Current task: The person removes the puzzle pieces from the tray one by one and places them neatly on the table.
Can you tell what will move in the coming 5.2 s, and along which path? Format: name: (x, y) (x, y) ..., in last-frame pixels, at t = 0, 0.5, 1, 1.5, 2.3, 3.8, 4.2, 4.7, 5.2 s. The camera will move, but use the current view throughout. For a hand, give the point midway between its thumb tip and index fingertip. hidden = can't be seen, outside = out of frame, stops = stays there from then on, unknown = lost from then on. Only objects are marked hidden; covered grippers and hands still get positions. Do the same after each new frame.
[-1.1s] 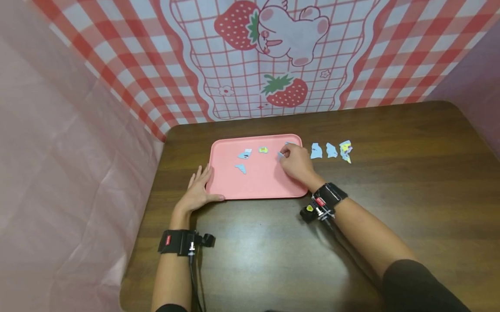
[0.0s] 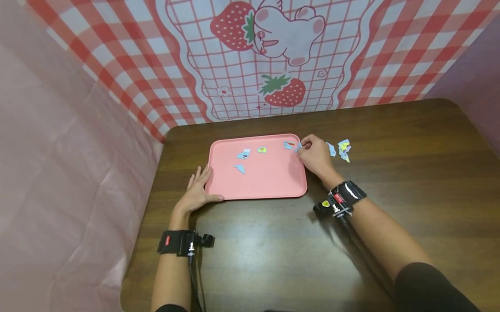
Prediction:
small light blue paper piece: (299, 146) (311, 143) (321, 141) (327, 142) (344, 143) (357, 146) stops
right hand: (306, 147) (318, 143) (327, 140) (334, 142) (351, 144) (364, 142) (365, 144) (369, 138) (344, 141)

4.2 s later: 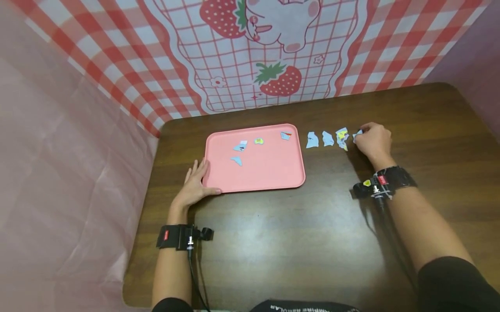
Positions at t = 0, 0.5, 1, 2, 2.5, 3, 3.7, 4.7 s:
blue paper piece with red stripe: (286, 136) (286, 136) (286, 136) (284, 136) (285, 134) (286, 137) (292, 143) (314, 158)
right hand: (363, 133) (368, 127) (342, 130) (291, 133) (290, 133) (292, 135) (298, 141) (321, 156)

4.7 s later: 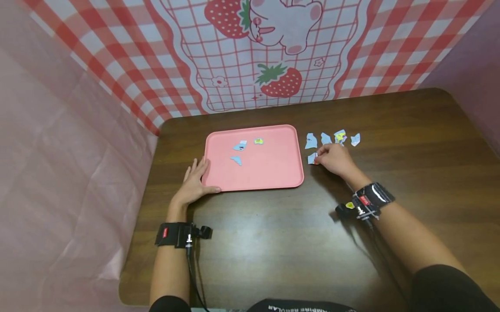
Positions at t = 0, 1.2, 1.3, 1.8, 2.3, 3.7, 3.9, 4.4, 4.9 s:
small yellow-green paper piece: (259, 141) (259, 141) (259, 141) (259, 141) (259, 141) (259, 141) (257, 141) (259, 143) (287, 148)
right hand: (320, 157) (320, 153) (319, 152) (302, 146) (286, 142) (265, 139) (264, 140) (268, 142) (295, 144)

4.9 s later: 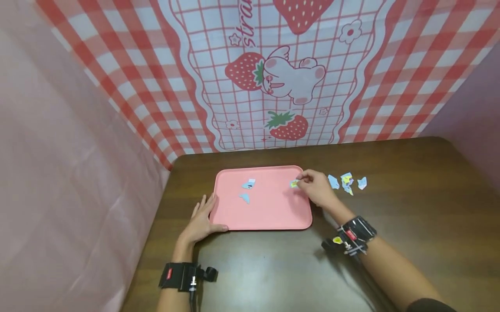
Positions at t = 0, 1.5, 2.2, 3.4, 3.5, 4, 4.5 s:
small yellow-green paper piece: (295, 184) (336, 197) hidden (335, 196) stops
narrow triangular blue paper piece: (245, 198) (245, 198) (245, 198) (245, 198) (245, 195) (248, 196) (262, 192)
right hand: (302, 180) (343, 195) (324, 187) (250, 195) (251, 195) (255, 195) (270, 189)

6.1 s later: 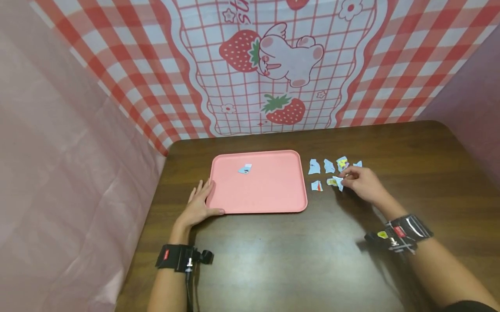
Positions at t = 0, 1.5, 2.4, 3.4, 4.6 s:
blue paper piece with white tip and black mark: (245, 169) (245, 169) (245, 169) (243, 166) (326, 186)
right hand: (343, 180) (304, 161) (258, 164) (254, 169) (335, 180)

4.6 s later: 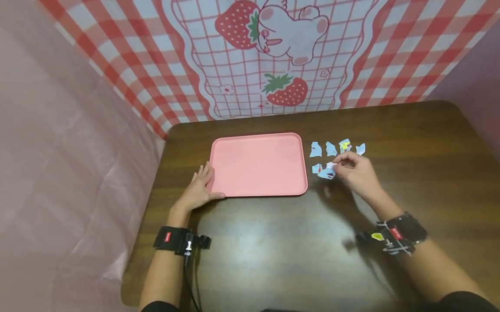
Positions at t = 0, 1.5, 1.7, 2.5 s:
blue paper piece with white tip and black mark: (327, 172) (368, 169) stops
right hand: (338, 165) (375, 161) stops

